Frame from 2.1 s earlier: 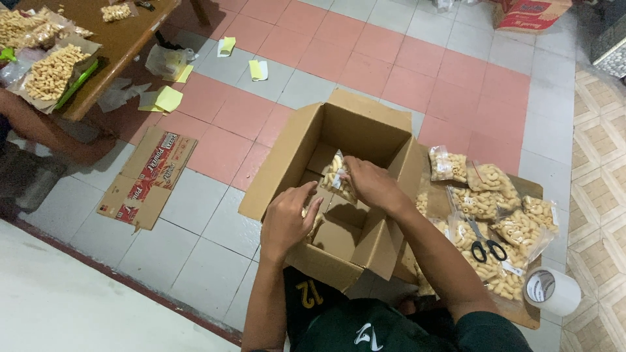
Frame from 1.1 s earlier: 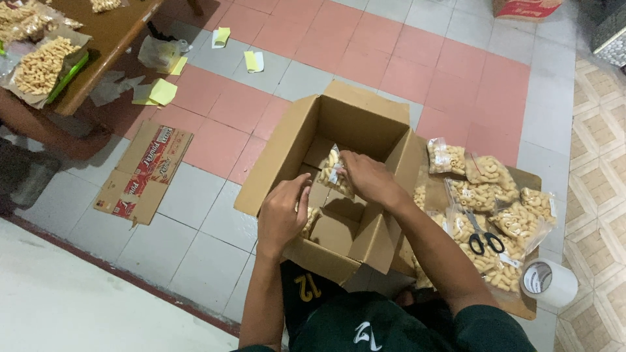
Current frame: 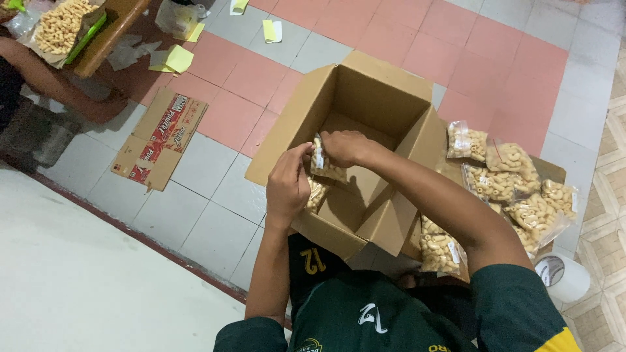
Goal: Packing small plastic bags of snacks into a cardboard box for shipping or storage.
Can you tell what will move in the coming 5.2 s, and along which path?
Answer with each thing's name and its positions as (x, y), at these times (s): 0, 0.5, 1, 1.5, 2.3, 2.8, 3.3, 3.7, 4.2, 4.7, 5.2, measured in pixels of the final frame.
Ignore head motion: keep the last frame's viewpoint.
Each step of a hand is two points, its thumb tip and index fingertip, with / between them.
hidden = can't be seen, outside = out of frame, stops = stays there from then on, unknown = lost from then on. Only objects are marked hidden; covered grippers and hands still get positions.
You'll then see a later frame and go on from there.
small labelled snack bag: (326, 161) (325, 169) (325, 176) (326, 178) (328, 164) stops
left hand: (297, 159)/(313, 145) (301, 162)/(320, 149) (305, 161)/(321, 150) (303, 160)/(304, 135) (309, 154)/(294, 131) (366, 179)/(368, 153) (419, 163)/(433, 148) (429, 192)/(423, 186) stops
right hand: (336, 155)/(329, 140) (332, 165)/(328, 146) (329, 173)/(336, 168) (330, 164)/(337, 165) (346, 158)/(346, 157) (370, 192)/(372, 189) (394, 200)/(398, 184) (396, 205)/(397, 204) (422, 218)/(417, 211) (420, 197)/(430, 177) (430, 186)/(428, 166)

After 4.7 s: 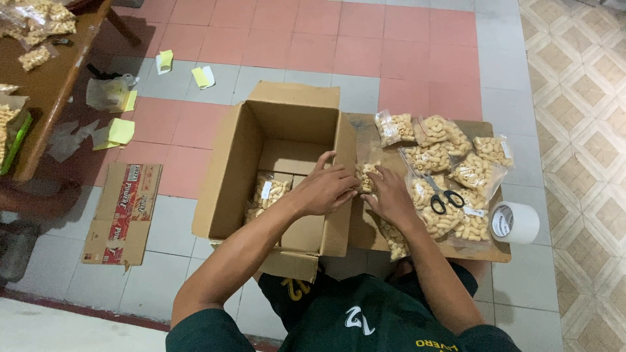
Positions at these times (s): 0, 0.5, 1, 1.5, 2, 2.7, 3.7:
small labelled snack bag: (367, 176) (366, 166) (398, 153) (396, 158) (361, 171) stops
left hand: (358, 191)/(354, 188) (356, 193)/(353, 189) (352, 192)/(353, 190) (351, 180)/(356, 168) (351, 167)/(349, 161) (340, 163)/(345, 162) (355, 181)/(357, 149)
right hand: (364, 194)/(367, 173) (373, 180)/(365, 162) (412, 156)/(413, 141) (412, 157)/(410, 145) (366, 165)/(364, 175) (372, 172)/(368, 163) (365, 169)/(374, 150)

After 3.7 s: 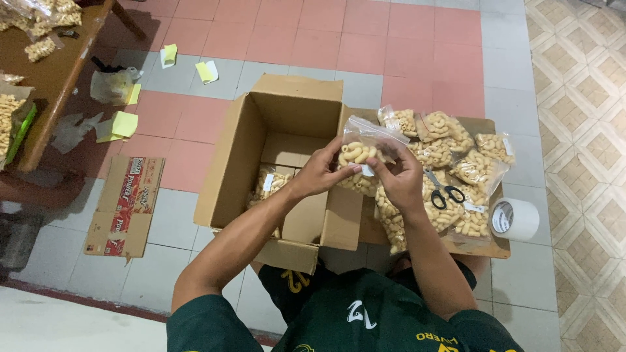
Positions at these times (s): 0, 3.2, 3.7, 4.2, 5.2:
small labelled snack bag: (364, 158) hidden hidden (373, 174) (364, 157)
right hand: (370, 159)/(379, 140) (406, 225)/(404, 222) (382, 190)/(380, 188) (385, 154)/(380, 154) (356, 172)/(380, 142)

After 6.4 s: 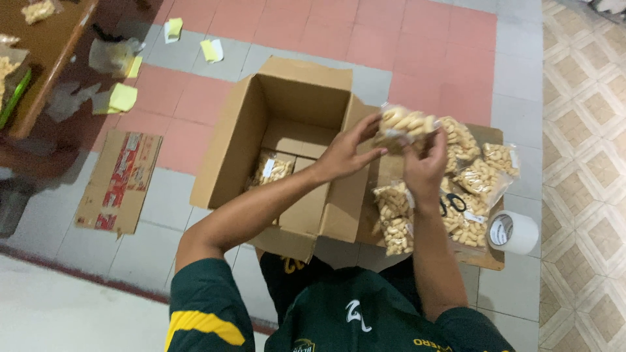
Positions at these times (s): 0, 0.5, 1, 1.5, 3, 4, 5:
small labelled snack bag: (405, 127) (307, 128) (289, 137) (282, 146) stops
small labelled snack bag: (430, 193) (430, 193) (430, 193) (430, 193) (430, 193) (443, 165) (426, 155)
left hand: (384, 154)/(382, 115) (287, 146)/(288, 134) (263, 189)/(257, 172) (252, 182)/(247, 165) (338, 181)/(348, 158) (409, 168)/(420, 147) (415, 144)/(414, 144)
right hand: (394, 143)/(421, 120) (324, 134)/(315, 112) (292, 130)/(290, 122) (284, 159)/(286, 132) (464, 177)/(477, 163) (469, 173)/(461, 178) (463, 155)/(467, 149)

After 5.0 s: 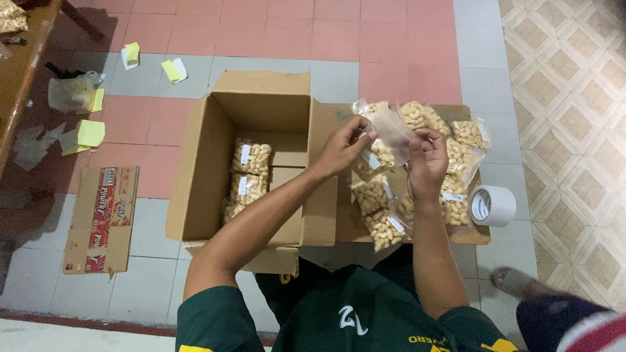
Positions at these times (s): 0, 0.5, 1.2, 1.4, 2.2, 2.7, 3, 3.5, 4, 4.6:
small labelled snack bag: (384, 145) (389, 136) (375, 143) (372, 142) (388, 118) (390, 94) (306, 100) (242, 130) (238, 124) (238, 132)
left hand: (372, 136)/(371, 135) (385, 145)/(379, 128) (382, 142)/(379, 132) (380, 140)/(377, 132) (378, 145)/(365, 107) (346, 127)/(349, 105) (257, 132)/(258, 127) (255, 177)/(247, 159) (278, 155)/(261, 139) (254, 141)/(269, 147)
right hand: (419, 138)/(424, 132) (400, 135)/(435, 123) (369, 147)/(371, 126) (377, 144)/(386, 119) (382, 130)/(410, 104) (395, 103)/(421, 79) (315, 115)/(326, 80) (251, 129)/(238, 110) (239, 119)/(242, 113) (243, 125)/(246, 124)

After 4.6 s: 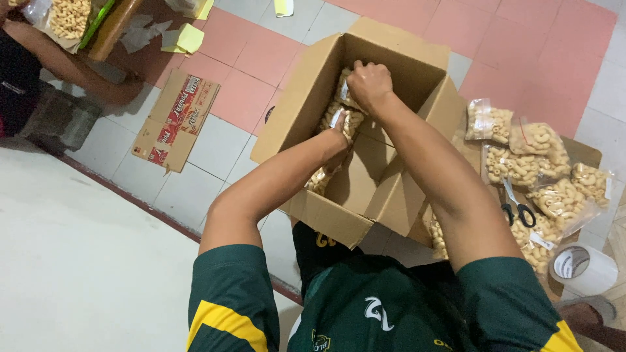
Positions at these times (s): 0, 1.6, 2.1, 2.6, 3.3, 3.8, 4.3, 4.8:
small labelled snack bag: (341, 120) (339, 124) (341, 127) (352, 112) (367, 95) stops
small labelled snack bag: (489, 122) (489, 122) (489, 122) (489, 122) (489, 122) (489, 122) (499, 123) (500, 150)
left hand: (346, 105)/(358, 116) (345, 138)/(331, 153) (326, 156)/(346, 162) (350, 135)/(352, 127) (464, 167)/(470, 157) (450, 171)/(452, 160) (456, 168)/(464, 153) (514, 125)/(505, 105)
right hand: (357, 85)/(359, 85) (354, 94)/(353, 94) (355, 96)/(355, 96) (360, 97)/(362, 69) (581, 195)/(600, 178) (470, 156)/(476, 143) (470, 153)/(485, 125) (530, 154)/(541, 149)

